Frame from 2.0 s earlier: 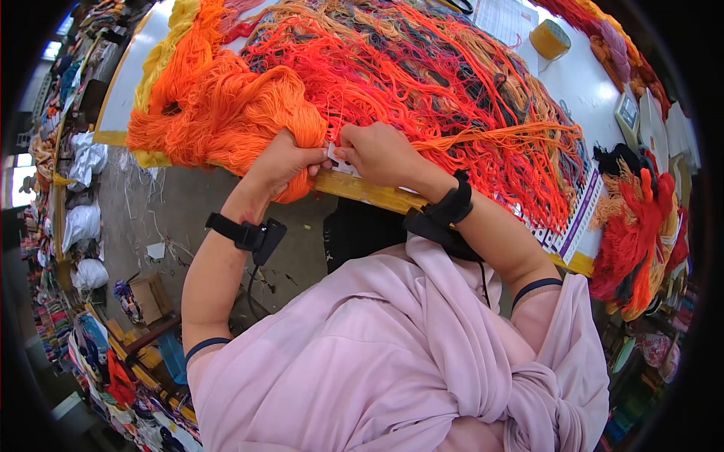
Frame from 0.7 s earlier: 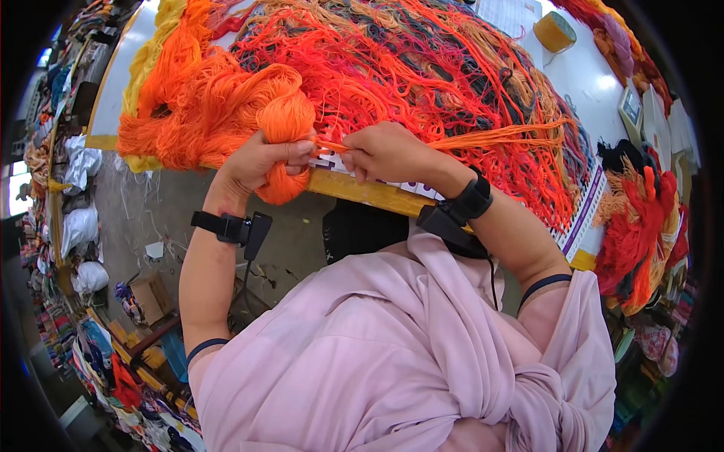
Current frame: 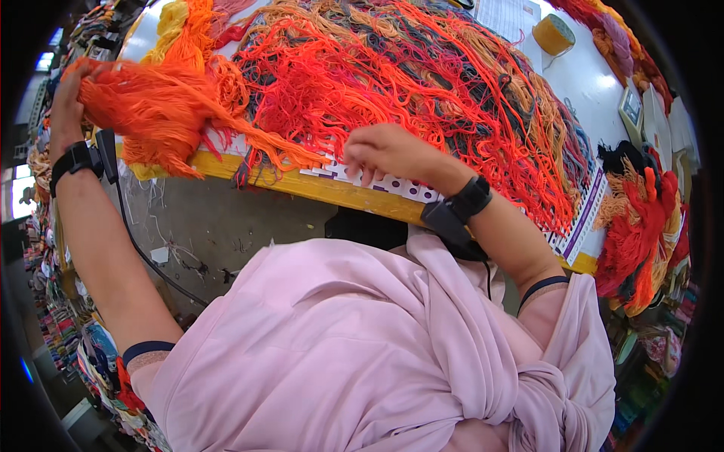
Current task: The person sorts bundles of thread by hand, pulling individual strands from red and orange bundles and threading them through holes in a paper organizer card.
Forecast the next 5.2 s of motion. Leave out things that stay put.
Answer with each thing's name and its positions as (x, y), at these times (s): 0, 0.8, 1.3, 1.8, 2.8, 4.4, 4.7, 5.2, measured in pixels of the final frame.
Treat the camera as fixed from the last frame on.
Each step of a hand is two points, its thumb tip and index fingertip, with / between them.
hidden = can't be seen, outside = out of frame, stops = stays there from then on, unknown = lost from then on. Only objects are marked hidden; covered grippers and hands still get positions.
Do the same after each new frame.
large orange thread bundle: (153, 111) (250, 115) (248, 115) (248, 116) (248, 117) (158, 114) (223, 108) (252, 124)
orange thread strands: hidden hidden hidden hidden hidden (581, 133) (541, 115) (482, 136)
left hand: (91, 57)/(94, 57) (300, 122)/(331, 118) (303, 124)/(327, 115) (333, 148)/(332, 116) (307, 126)/(330, 116) (85, 127)/(76, 114) (267, 102)/(270, 105) (341, 166)/(346, 159)
right hand: (356, 158)/(353, 165) (340, 145)/(338, 150) (343, 148)/(339, 157) (351, 145)/(345, 155) (335, 145)/(334, 148) (647, 134)/(648, 136) (482, 120)/(479, 115) (362, 162)/(364, 161)

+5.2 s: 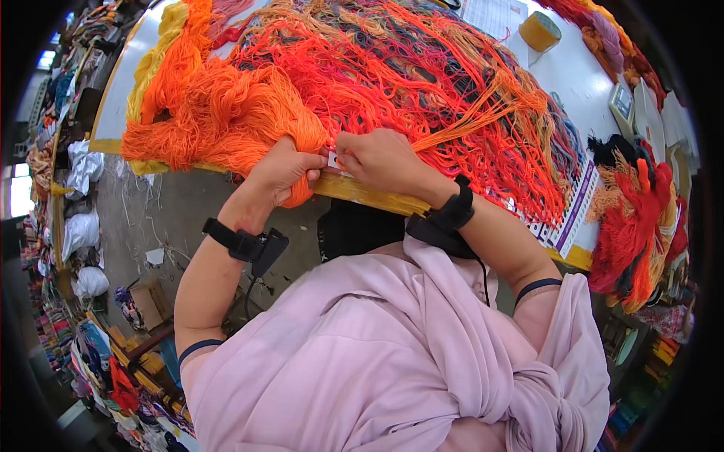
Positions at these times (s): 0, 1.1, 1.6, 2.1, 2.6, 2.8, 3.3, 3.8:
large orange thread bundle: (240, 120) (239, 118) (237, 118) (242, 117) (224, 107) (163, 104) (244, 105) (241, 110)
orange thread strands: (464, 125) (459, 126) (454, 130) (441, 130) (281, 123) (265, 128) hidden hidden
left hand: (326, 159)/(330, 153) (319, 150)/(315, 149) (309, 143)/(314, 141) (316, 155)/(321, 152) (191, 83)/(195, 80) (118, 62)/(122, 61) (306, 112)/(334, 111) (302, 114)/(331, 114)
right hand: (346, 155)/(348, 154) (343, 164)/(358, 159) (345, 168)/(358, 164) (352, 160)/(359, 167) (356, 163)/(365, 168) (351, 162)/(359, 169) (351, 121)/(349, 126) (332, 136)/(330, 139)

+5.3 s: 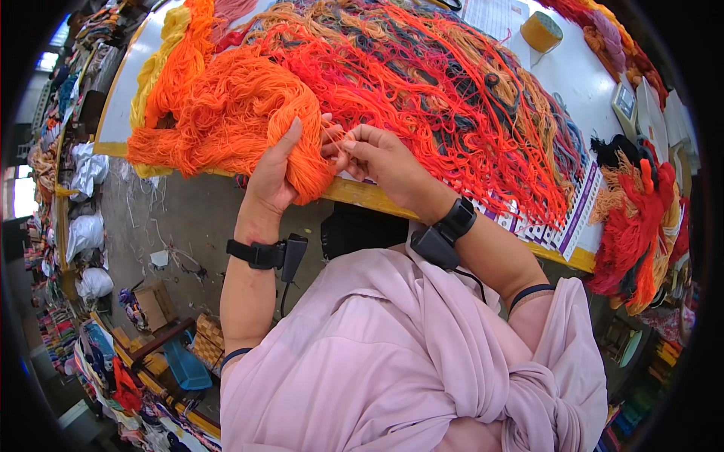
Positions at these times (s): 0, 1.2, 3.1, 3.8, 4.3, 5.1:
orange thread strands: hidden (338, 138) (486, 150) (484, 156) (476, 162) hidden
left hand: (295, 119)/(328, 120) (325, 151)/(323, 121) (354, 175)/(352, 162) (315, 156)/(323, 152) (330, 160)/(331, 156) (300, 95)/(326, 99)
right hand: (342, 147)/(339, 151) (348, 144)/(342, 155) (362, 169)/(372, 162) (363, 177)/(375, 177) (374, 171)/(376, 176) (386, 127)/(382, 141)

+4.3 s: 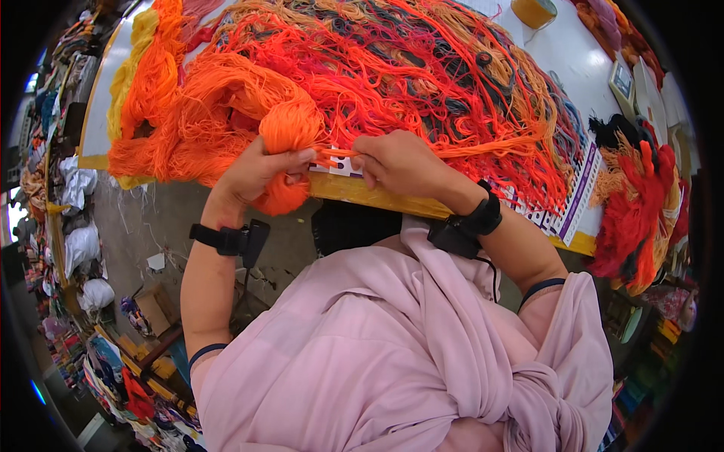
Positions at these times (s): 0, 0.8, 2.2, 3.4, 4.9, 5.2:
large orange thread bundle: (230, 122) (226, 108) (235, 115) (236, 115) (167, 112) (229, 112)
orange thread strands: hidden hidden (347, 141) (343, 137) (541, 122) (510, 109)
left hand: (314, 154)/(315, 150) (275, 88)/(305, 89) (322, 138)/(325, 111) (329, 142)/(323, 111) (81, 114)/(82, 116) (307, 123)/(311, 124)
right hand: (363, 163)/(366, 167) (373, 115)/(369, 130) (359, 128)/(353, 138) (347, 151)/(345, 153) (639, 161)/(640, 165) (442, 145)/(436, 132)

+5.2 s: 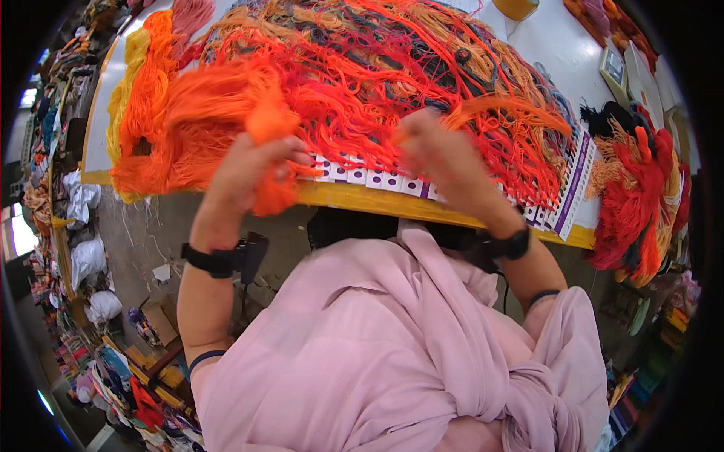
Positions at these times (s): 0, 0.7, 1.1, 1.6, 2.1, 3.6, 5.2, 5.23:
large orange thread bundle: (217, 128) (233, 132) (231, 134) (232, 132) (221, 134) (230, 134) stops
orange thread strands: (492, 106) (468, 129) (466, 127) (462, 131) (354, 151) (458, 165) (481, 172) (481, 172)
left hand: (291, 134)/(296, 135) (343, 171)/(344, 158) (322, 167)/(321, 162) (323, 158)/(321, 158) (303, 130)/(331, 148) (336, 155)/(329, 148) (322, 161)/(321, 156) (323, 160)/(322, 157)
right hand: (425, 148)/(418, 136) (354, 164)/(361, 160) (357, 166)/(363, 163) (357, 172)/(363, 165) (360, 149)/(357, 152) (584, 127)/(580, 116) (354, 169)/(362, 163) (354, 169)/(362, 162)

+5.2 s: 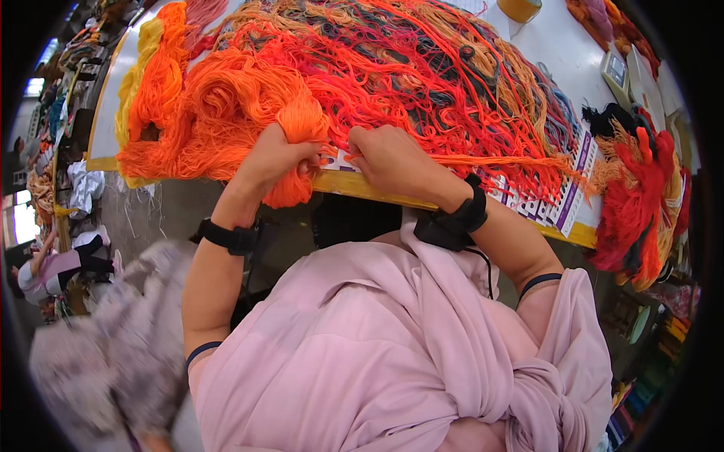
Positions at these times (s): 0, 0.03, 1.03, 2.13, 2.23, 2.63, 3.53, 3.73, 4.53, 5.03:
large orange thread bundle: (238, 120) (238, 119) (242, 115) (244, 116) (244, 115) (232, 117) (235, 125) (238, 125) (223, 77) (245, 124)
orange thread strands: (481, 162) (481, 162) (478, 158) (503, 159) (502, 159) (304, 142) hidden hidden hidden hidden
left hand: (326, 148)/(325, 144) (327, 148)/(326, 144) (329, 150)/(332, 146) (330, 153)/(334, 150) (327, 150)/(330, 144) (215, 114)/(223, 103) (328, 154)/(327, 145) (328, 163)/(325, 155) (252, 34)/(275, 33) (308, 112)/(338, 109)
right hand: (357, 157)/(365, 152) (357, 158)/(365, 151) (367, 156)/(373, 162) (374, 151)/(361, 160) (372, 158)/(365, 168) (373, 164)/(371, 170) (345, 163)/(358, 156) (338, 163)/(358, 153) (383, 105)/(362, 89) (336, 134)/(336, 138)

